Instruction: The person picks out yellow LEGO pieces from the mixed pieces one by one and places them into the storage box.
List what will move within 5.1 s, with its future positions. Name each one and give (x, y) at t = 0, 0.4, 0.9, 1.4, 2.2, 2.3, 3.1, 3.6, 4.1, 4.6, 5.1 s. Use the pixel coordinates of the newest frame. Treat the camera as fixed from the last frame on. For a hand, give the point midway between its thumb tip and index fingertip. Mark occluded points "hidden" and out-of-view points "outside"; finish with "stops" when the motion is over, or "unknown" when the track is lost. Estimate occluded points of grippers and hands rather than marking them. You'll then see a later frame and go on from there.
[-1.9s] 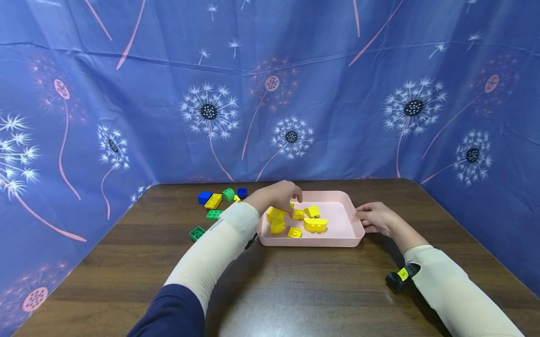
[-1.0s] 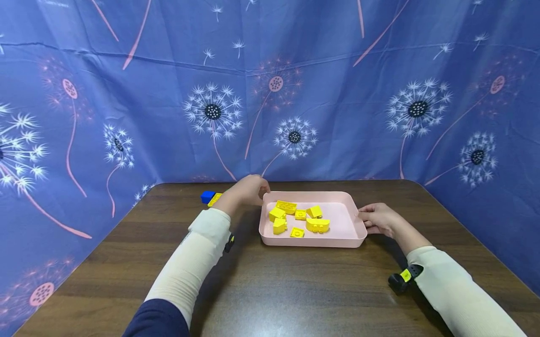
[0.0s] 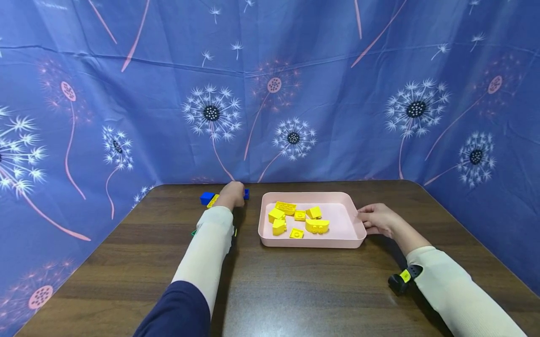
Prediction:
small yellow LEGO piece: hidden hidden hidden hidden (258, 189) (261, 188) (283, 186) (300, 189) (302, 198) (303, 206) (304, 207)
left hand: (244, 202) (245, 203) (246, 205) (248, 206) (265, 194) (268, 193) (290, 190) (307, 195) (309, 203) (306, 204) (304, 197)

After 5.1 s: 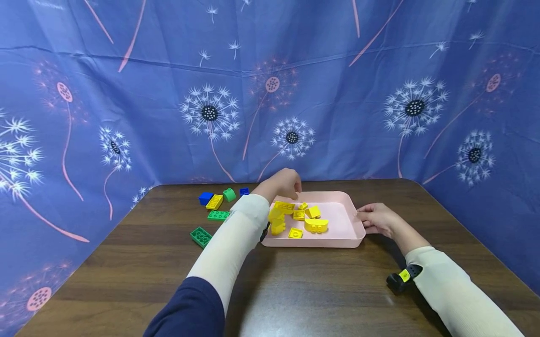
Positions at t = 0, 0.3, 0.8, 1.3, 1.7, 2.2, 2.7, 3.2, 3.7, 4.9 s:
left hand: (303, 197) (301, 195) (290, 189) (270, 195) (253, 197) (235, 195) (227, 198) (220, 201) (220, 203) (227, 200)

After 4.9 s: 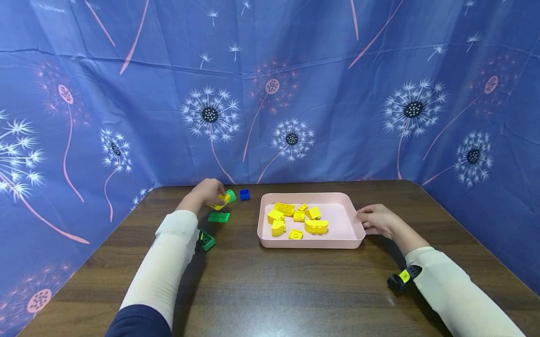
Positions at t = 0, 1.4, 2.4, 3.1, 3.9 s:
long yellow LEGO brick: (221, 201) (266, 194) (313, 216) (322, 229) (323, 224)
left hand: (227, 201) (275, 195) (322, 223) (330, 236) (329, 230)

